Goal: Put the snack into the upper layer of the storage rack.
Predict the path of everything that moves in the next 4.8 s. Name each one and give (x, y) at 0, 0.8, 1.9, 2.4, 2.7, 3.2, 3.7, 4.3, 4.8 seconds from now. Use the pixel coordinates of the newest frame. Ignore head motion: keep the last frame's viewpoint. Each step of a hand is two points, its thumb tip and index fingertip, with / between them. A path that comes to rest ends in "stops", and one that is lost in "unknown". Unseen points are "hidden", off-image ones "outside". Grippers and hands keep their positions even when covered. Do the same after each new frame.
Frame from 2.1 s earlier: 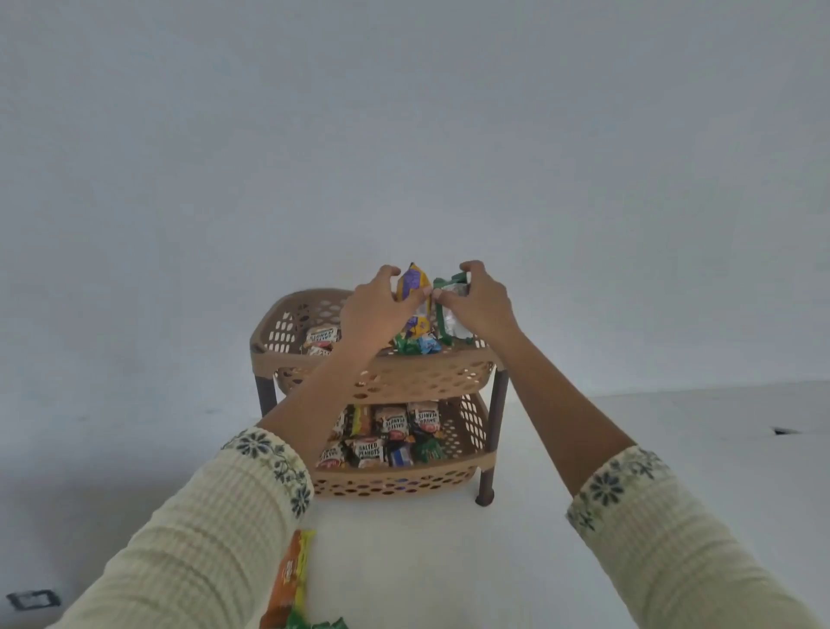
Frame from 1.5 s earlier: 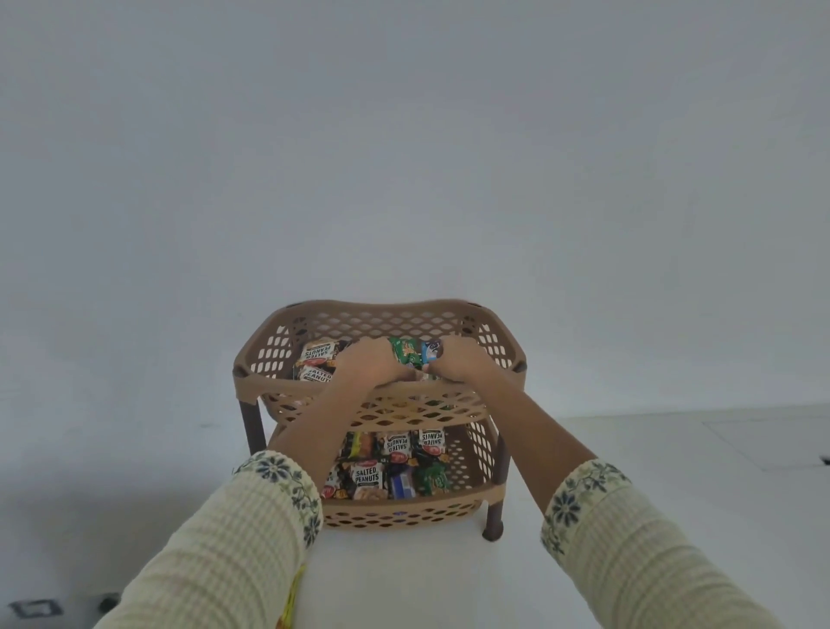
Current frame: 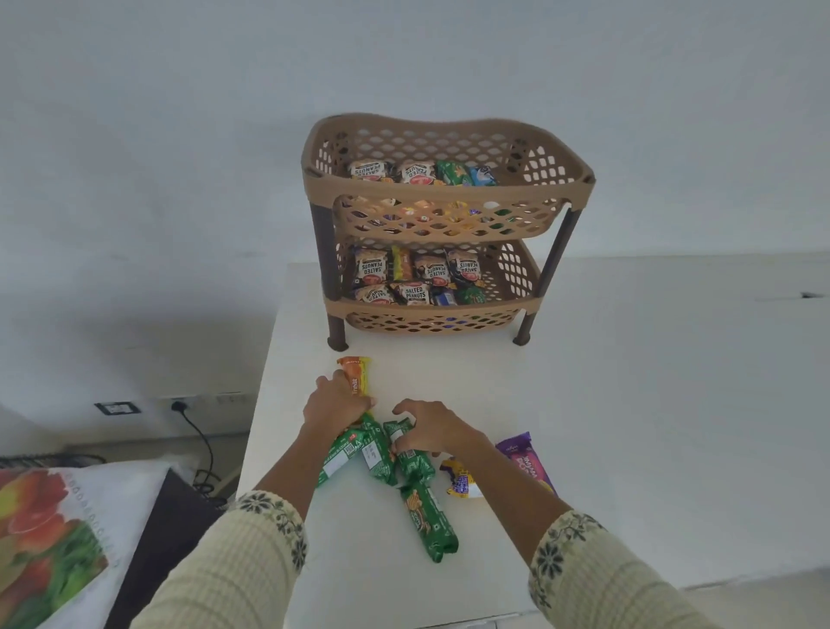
orange and yellow snack packet: (353, 383) (430, 340) (476, 271) (496, 263) (498, 273) (501, 291) stops
green biscuit packet: (409, 450) (482, 316) (489, 262) (494, 266) stops
yellow snack packet with purple trim: (460, 477) (460, 477) (460, 477) (460, 477) (460, 477) (460, 477) (483, 476) (484, 342) (518, 109)
purple biscuit packet: (527, 466) (527, 466) (527, 466) (527, 466) (527, 466) (527, 466) (533, 488) (544, 391) (574, 156)
left hand: (374, 400)/(345, 385) (439, 351)/(429, 325) (494, 276)/(474, 270) (478, 301)/(469, 288) (452, 326)/(447, 299) (484, 414)/(486, 387) (489, 497)/(487, 450) (498, 348)/(479, 334) (540, 100)/(499, 100)
right hand: (395, 449)/(395, 411) (483, 308)/(492, 289) (484, 247)/(482, 255) (500, 270)/(508, 256) (496, 291)/(500, 270) (524, 382)/(523, 366) (499, 445)/(523, 438) (525, 360)/(552, 346) (561, 120)/(596, 97)

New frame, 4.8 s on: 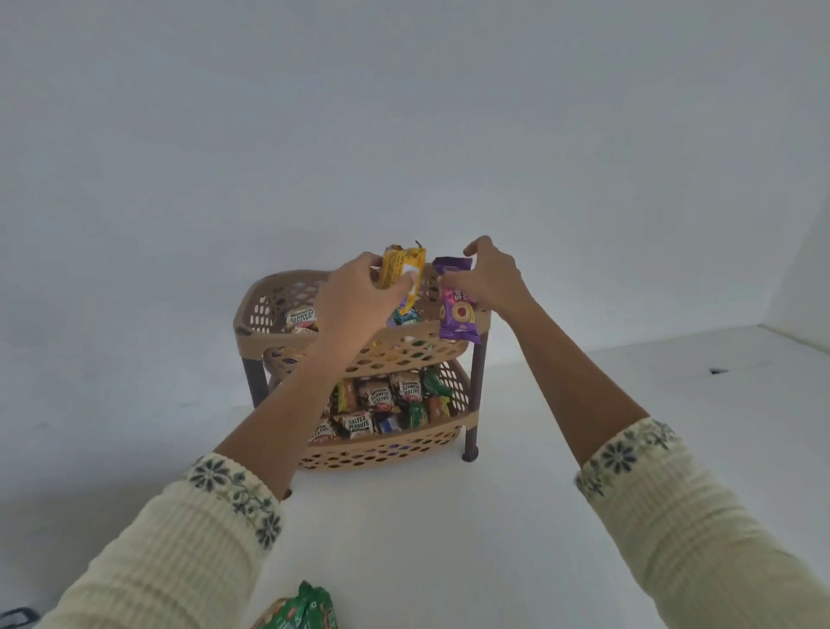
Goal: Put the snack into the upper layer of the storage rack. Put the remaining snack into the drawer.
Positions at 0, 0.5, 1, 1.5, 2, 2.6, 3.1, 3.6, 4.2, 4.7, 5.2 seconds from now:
yellow snack packet with purple trim: (403, 272) (381, 280) (427, 280) (436, 311) (426, 313) hidden hidden hidden hidden hidden hidden
purple biscuit packet: (456, 300) (435, 296) (425, 305) (425, 305) (425, 305) (425, 305) (425, 305) (425, 305) hidden hidden hidden
left hand: (415, 267)/(389, 266) (393, 268)/(366, 272) (436, 276)/(419, 290) (380, 293)/(377, 287) (366, 384)/(350, 333) (343, 578)/(324, 511) outside outside outside outside outside
right hand: (442, 274)/(467, 254) (428, 268)/(435, 264) (416, 272)/(422, 276) (446, 296)/(451, 302) (424, 348)/(430, 319) (393, 545)/(400, 505) outside outside outside outside outside

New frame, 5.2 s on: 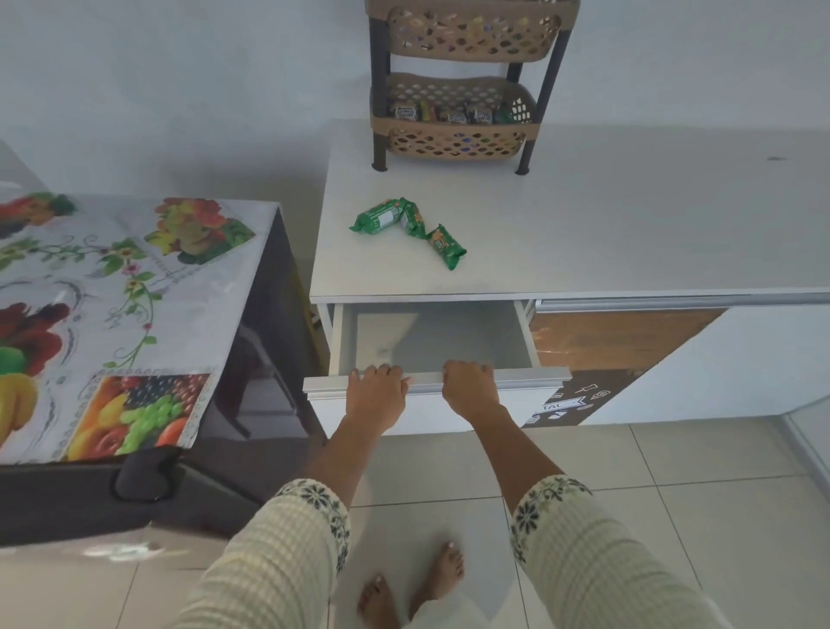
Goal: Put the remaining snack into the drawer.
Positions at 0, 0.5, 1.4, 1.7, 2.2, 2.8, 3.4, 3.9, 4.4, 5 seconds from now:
green biscuit packet: (379, 217) (379, 217) (379, 217) (379, 217) (381, 217) (374, 241) (381, 387) (379, 432) (378, 411) (378, 418)
green biscuit packet: (446, 245) (446, 245) (446, 245) (446, 245) (441, 244) (459, 256) (421, 376) (402, 417) stops
white drawer: (436, 398) (435, 437) (433, 521) stops
left hand: (403, 376)/(394, 372) (401, 445)/(397, 444) (407, 438)/(405, 439) (410, 323)/(416, 323) (381, 226)/(379, 210) (383, 250)/(359, 240) (392, 400)/(367, 381) (391, 442)/(365, 434) (394, 415)/(365, 397) (380, 285)/(376, 259)
right hand: (459, 379)/(449, 376) (457, 437)/(457, 440) (456, 459)/(462, 464) (458, 341)/(451, 340) (447, 241)/(445, 232) (462, 259)/(472, 240) (424, 389)/(425, 361) (411, 433)/(403, 414) (423, 405)/(414, 391) (398, 245)/(395, 237)

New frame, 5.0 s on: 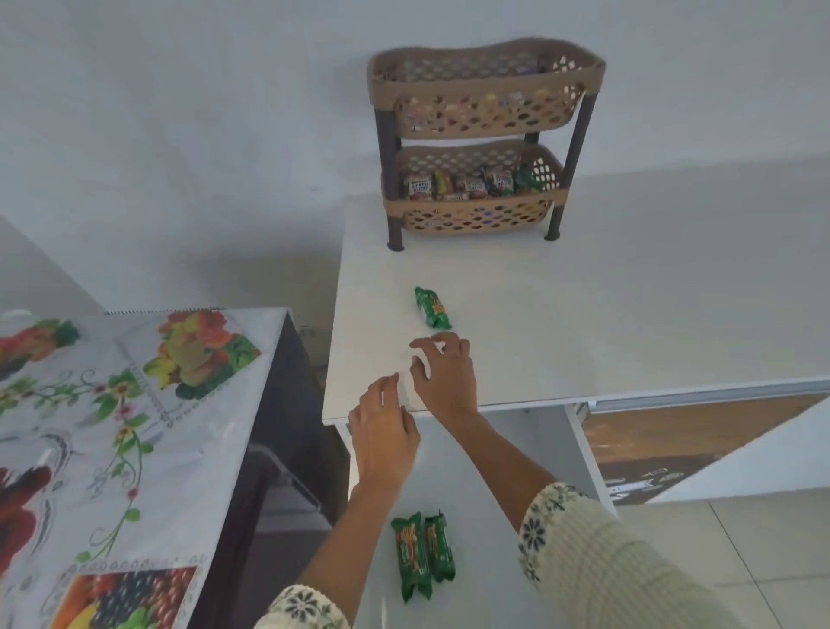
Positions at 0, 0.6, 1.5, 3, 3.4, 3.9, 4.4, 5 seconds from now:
green biscuit packet: (432, 309) (432, 314) (483, 496) (497, 547) (497, 547) (497, 547) (497, 547) hidden
white drawer: (486, 597) (486, 597) (486, 597) (486, 597) (486, 597) outside outside (466, 477)
left hand: (401, 409)/(394, 376) (414, 390)/(406, 362) (454, 546)/(458, 486) outside/(451, 598) outside outside (507, 618)/(466, 527) (459, 462)/(446, 397)
right hand: (419, 358)/(415, 346) (430, 333)/(426, 325) (496, 531)/(486, 513) outside/(499, 611) outside outside (538, 627)/(522, 548) (494, 458)/(497, 391)

